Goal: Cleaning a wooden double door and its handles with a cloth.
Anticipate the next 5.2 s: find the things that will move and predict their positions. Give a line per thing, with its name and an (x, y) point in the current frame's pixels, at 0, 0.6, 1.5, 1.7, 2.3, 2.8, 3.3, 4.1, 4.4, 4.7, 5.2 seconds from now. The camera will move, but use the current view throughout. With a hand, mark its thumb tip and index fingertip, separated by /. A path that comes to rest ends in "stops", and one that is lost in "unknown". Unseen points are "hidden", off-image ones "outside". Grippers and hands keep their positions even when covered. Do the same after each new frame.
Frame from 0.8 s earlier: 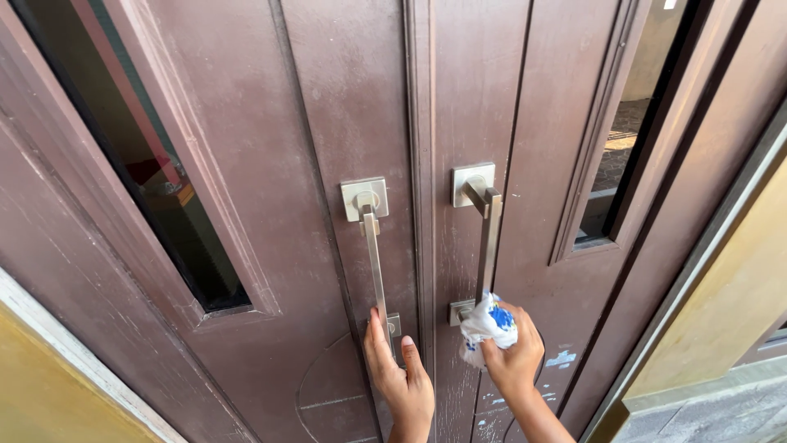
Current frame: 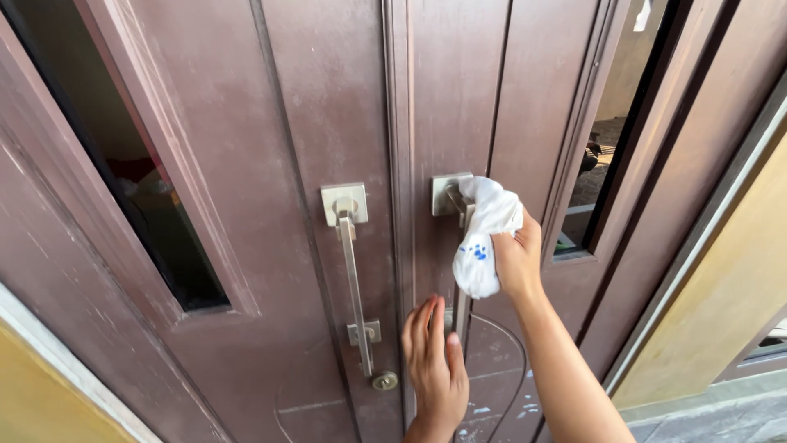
white cloth with blue paw prints: (484, 236) (468, 214) (489, 240) (484, 293) (449, 299) (474, 363) (468, 370) (463, 326) (521, 232) (493, 236) (516, 243)
left hand: (452, 334)/(439, 302) (454, 323)/(446, 294) (449, 330)/(445, 301) (435, 326)/(436, 296) (406, 324)/(402, 294) (414, 322)/(419, 301) (439, 332)/(433, 312) (441, 333)/(436, 315) (448, 317)/(448, 301) (453, 310)/(468, 297) (453, 311)/(466, 303)
right hand: (494, 219)/(487, 201) (448, 195)/(471, 169) (442, 237)/(451, 233) (444, 290)/(448, 281) (440, 324)/(434, 281) (472, 365)/(479, 341) (466, 347)/(461, 332) (465, 323)/(462, 299) (512, 236)/(538, 208) (484, 244)/(508, 223) (510, 254)/(529, 230)

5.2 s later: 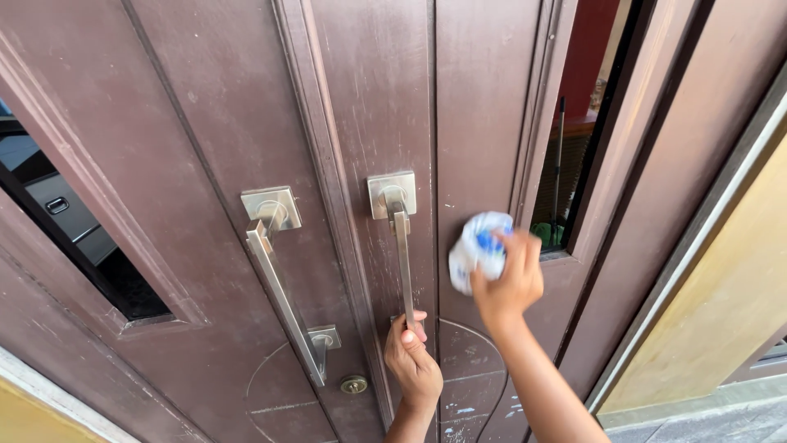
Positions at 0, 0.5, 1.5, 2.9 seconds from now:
white cloth with blue paw prints: (481, 250) (466, 272) (500, 104) (469, 285)
right hand: (475, 262)/(494, 236) (467, 278)/(481, 252) (499, 105)/(542, 60) (467, 296)/(486, 271)

